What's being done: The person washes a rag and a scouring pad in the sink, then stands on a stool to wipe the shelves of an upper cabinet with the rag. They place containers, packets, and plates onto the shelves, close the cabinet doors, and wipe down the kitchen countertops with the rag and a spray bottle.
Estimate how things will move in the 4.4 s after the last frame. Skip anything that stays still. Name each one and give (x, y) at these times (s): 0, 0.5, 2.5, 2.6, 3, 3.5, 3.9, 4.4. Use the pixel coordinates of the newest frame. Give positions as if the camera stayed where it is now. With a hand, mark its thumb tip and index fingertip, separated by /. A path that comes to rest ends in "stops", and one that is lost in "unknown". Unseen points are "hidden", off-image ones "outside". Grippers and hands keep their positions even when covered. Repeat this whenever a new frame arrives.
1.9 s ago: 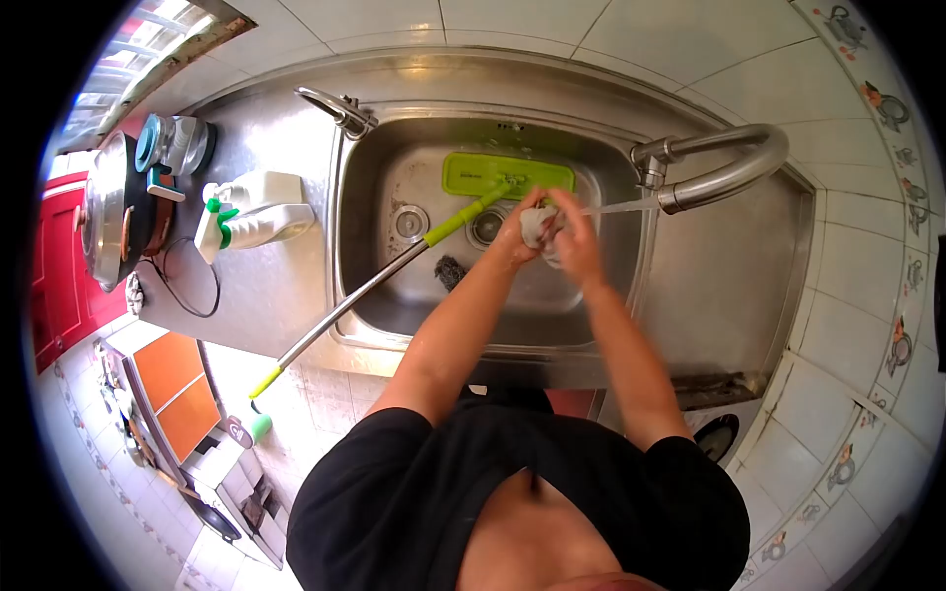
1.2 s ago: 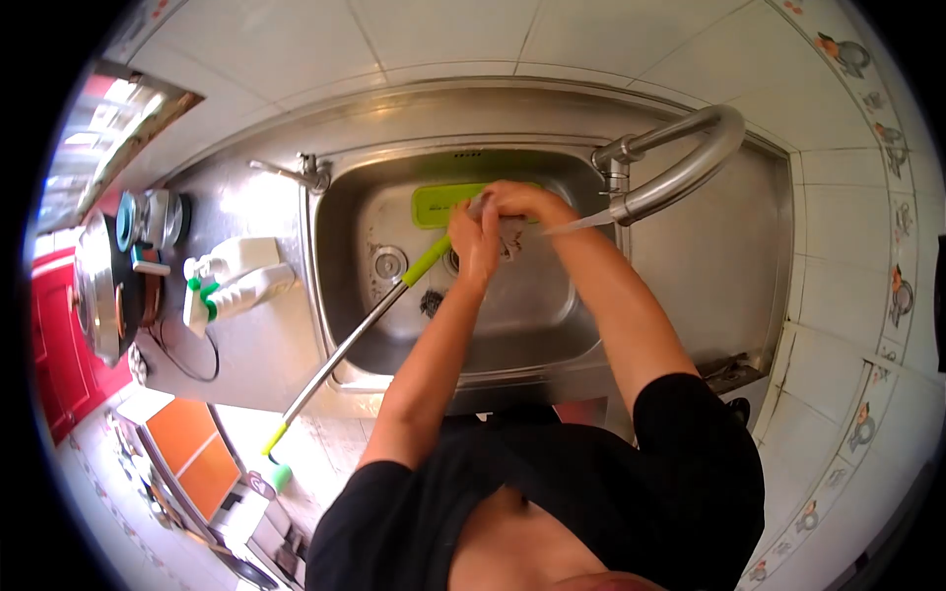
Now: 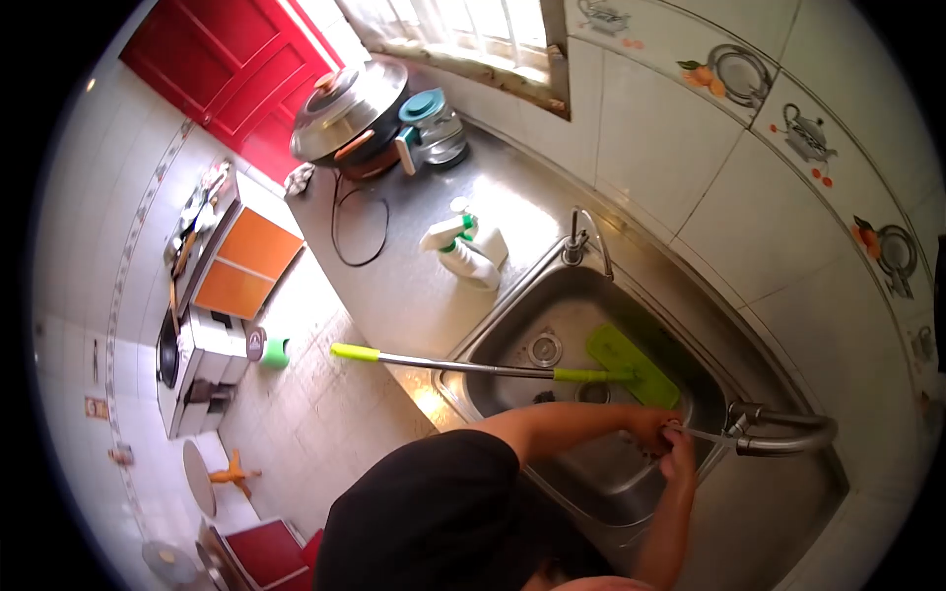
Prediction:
white rag with reddish stripes: (670, 430) hidden (657, 425) (651, 408) (649, 414) (654, 421) (631, 421) (651, 418)
left hand: (664, 458)/(678, 436) (691, 446)/(697, 433) (663, 402)/(662, 406) (663, 395)/(660, 397) (632, 410)/(638, 394) (631, 407)/(639, 395) (662, 407)/(663, 417) (638, 402)/(641, 415)
right hand: (670, 425)/(665, 419) (654, 429)/(663, 404) (681, 410)/(676, 405) (655, 408)/(667, 405) (667, 422)/(675, 412) (670, 431)/(677, 430) (620, 424)/(629, 420) (661, 409)/(669, 401)

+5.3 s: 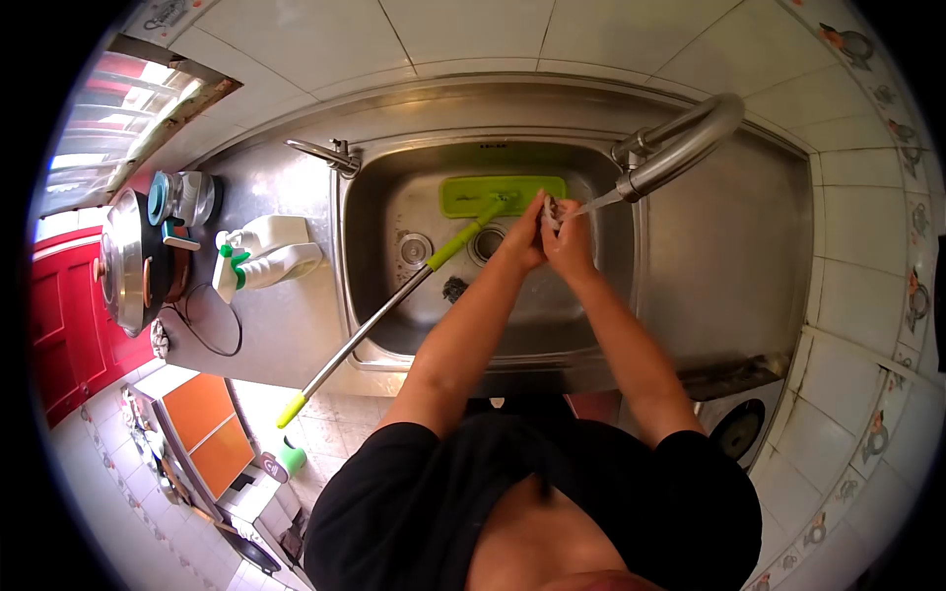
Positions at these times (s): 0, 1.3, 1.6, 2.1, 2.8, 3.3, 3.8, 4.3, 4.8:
white rag with reddish stripes: (551, 216) (578, 204) (570, 209) (535, 238) (544, 238) (555, 276) (544, 288) (536, 245) (543, 232)
left hand: (539, 193)/(559, 207) (556, 180)/(560, 185) (563, 211)/(560, 209) (542, 254)/(556, 263) (560, 278)/(564, 263) (571, 291)/(567, 292) (556, 297)/(534, 283) (555, 274)/(540, 262) (549, 234)/(557, 226)
right hand: (542, 222)/(555, 207) (623, 200)/(616, 194) (624, 161)/(614, 159) (562, 221)/(529, 218) (540, 225)/(542, 218) (546, 227)/(546, 228) (546, 248)/(559, 237) (639, 175)/(618, 180) (623, 184)/(609, 198)

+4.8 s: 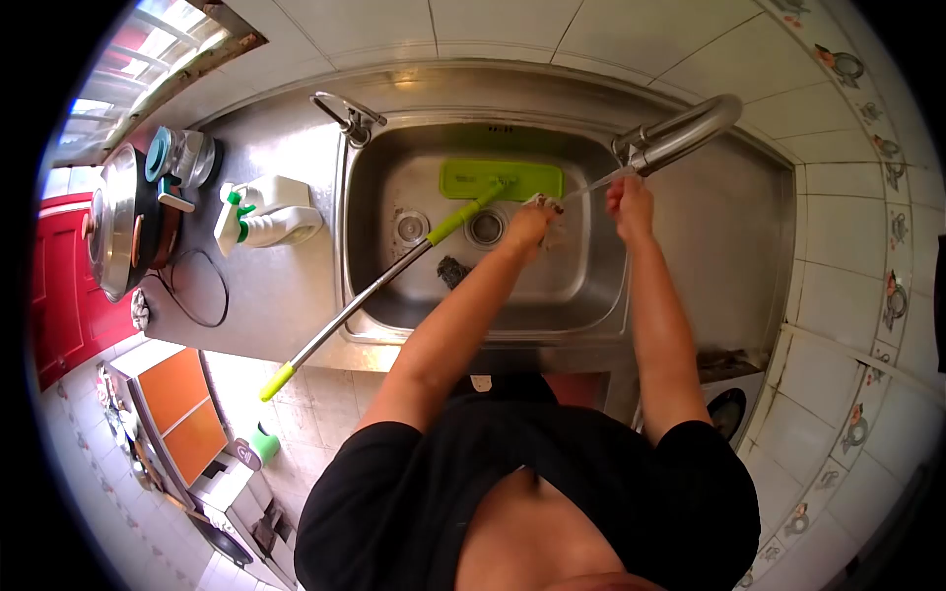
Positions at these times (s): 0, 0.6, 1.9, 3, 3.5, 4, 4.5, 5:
white rag with reddish stripes: (547, 211) (557, 196) (538, 195) (541, 200) (552, 208) (536, 196) (538, 195) (600, 185)
steel wool scouring pad: (451, 272) (451, 272) (451, 272) (451, 272) (451, 272) (451, 272) (451, 272) (541, 250)
left hand: (553, 212)/(560, 207) (539, 225)/(528, 213) (523, 171)/(526, 170) (530, 189)/(542, 192) (534, 194)/(542, 195) (540, 191)/(547, 194) (478, 264)/(474, 250) (534, 235)/(530, 232)
right hand: (623, 173)/(609, 186) (582, 171)/(576, 173) (580, 187)/(565, 185) (553, 192)/(551, 196) (576, 181)/(568, 182) (539, 194)/(546, 183) (536, 191)/(541, 178) (601, 185)/(611, 166)

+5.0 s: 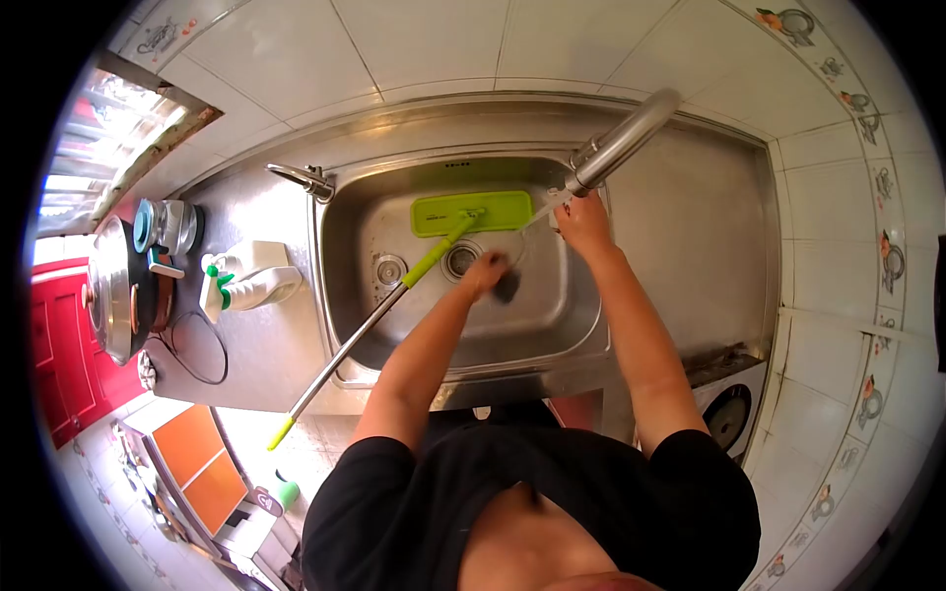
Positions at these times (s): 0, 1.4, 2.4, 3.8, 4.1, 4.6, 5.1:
white rag with reddish stripes: (559, 205) (550, 183) (517, 249) (571, 399) (541, 534) outside outside
steel wool scouring pad: (504, 282) (507, 272) (502, 307) hidden (483, 333) (540, 512) outside
left hand: (505, 264)/(503, 261) (532, 216)/(522, 219) (497, 248)/(506, 256) (453, 275)/(458, 271) (504, 290)/(510, 277) (562, 493)/(554, 491) outside
right hand: (559, 205)/(567, 184) (554, 160)/(558, 157) (511, 241)/(515, 242) (586, 404)/(602, 391) (551, 537)/(562, 530) outside outside

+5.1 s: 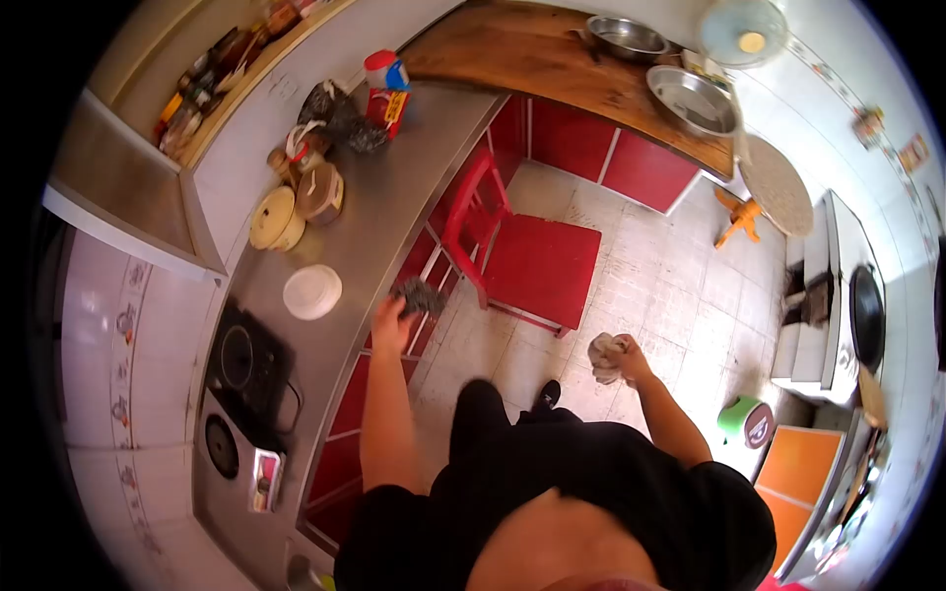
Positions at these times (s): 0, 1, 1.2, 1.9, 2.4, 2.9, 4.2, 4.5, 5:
white rag with reddish stripes: (608, 358) (662, 26) (644, 68) outside outside hidden hidden hidden hidden
steel wool scouring pad: (421, 298) (409, 156) (396, 157) stops
left hand: (399, 299)/(403, 289) (398, 152)/(394, 152) (394, 156)/(384, 167) outside/(372, 3) outside (243, 26)/(231, 37) (267, 115)/(258, 132) (277, 137)/(264, 150) (350, 194)/(331, 210)
right hand: (607, 351)/(609, 340) (657, 26)/(647, 25) (633, 61)/(627, 65) outside/(382, 1) unknown

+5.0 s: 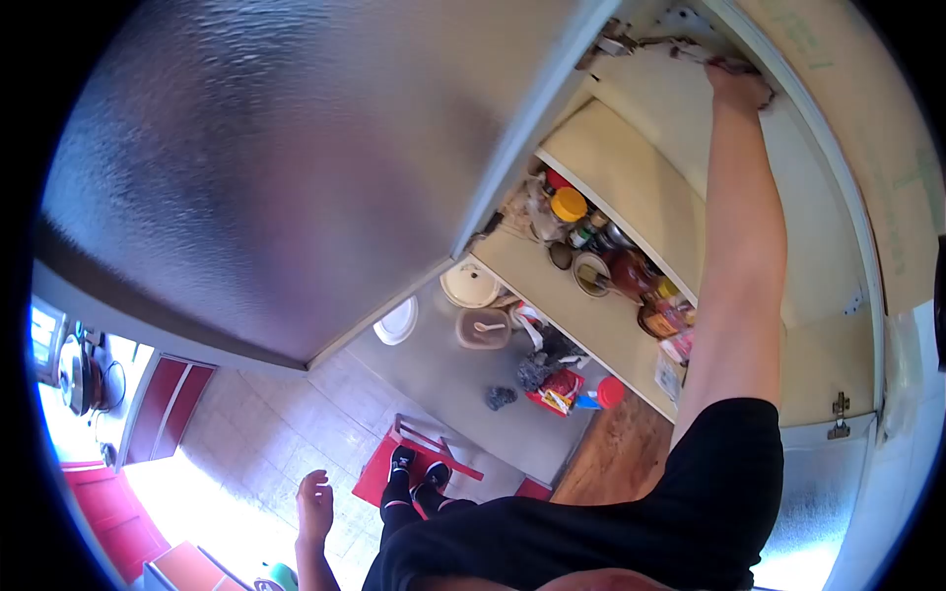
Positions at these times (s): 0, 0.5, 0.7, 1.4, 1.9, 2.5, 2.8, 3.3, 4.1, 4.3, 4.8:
white rag with reddish stripes: (707, 56) (667, 32) (672, 28) (768, 313) (709, 358) (817, 174) (806, 182) (842, 275) (863, 410) (862, 404) (844, 331)
left hand: (323, 490)/(321, 476) (310, 486)/(307, 472) (336, 457)/(337, 442) (559, 411)/(562, 392) (689, 315)/(724, 312) (809, 102)/(831, 96) (798, 112)/(820, 111) (868, 228)/(879, 225) (856, 425)/(864, 409) (857, 416)/(863, 399) (849, 339)/(850, 319)
right hand: (759, 66)/(751, 47) (708, 23)/(687, 1) (708, 25)/(680, 5) (799, 276)/(801, 262) (717, 447)/(719, 433) (624, 533)/(617, 532) (595, 552)/(594, 547) outside outside outside outside

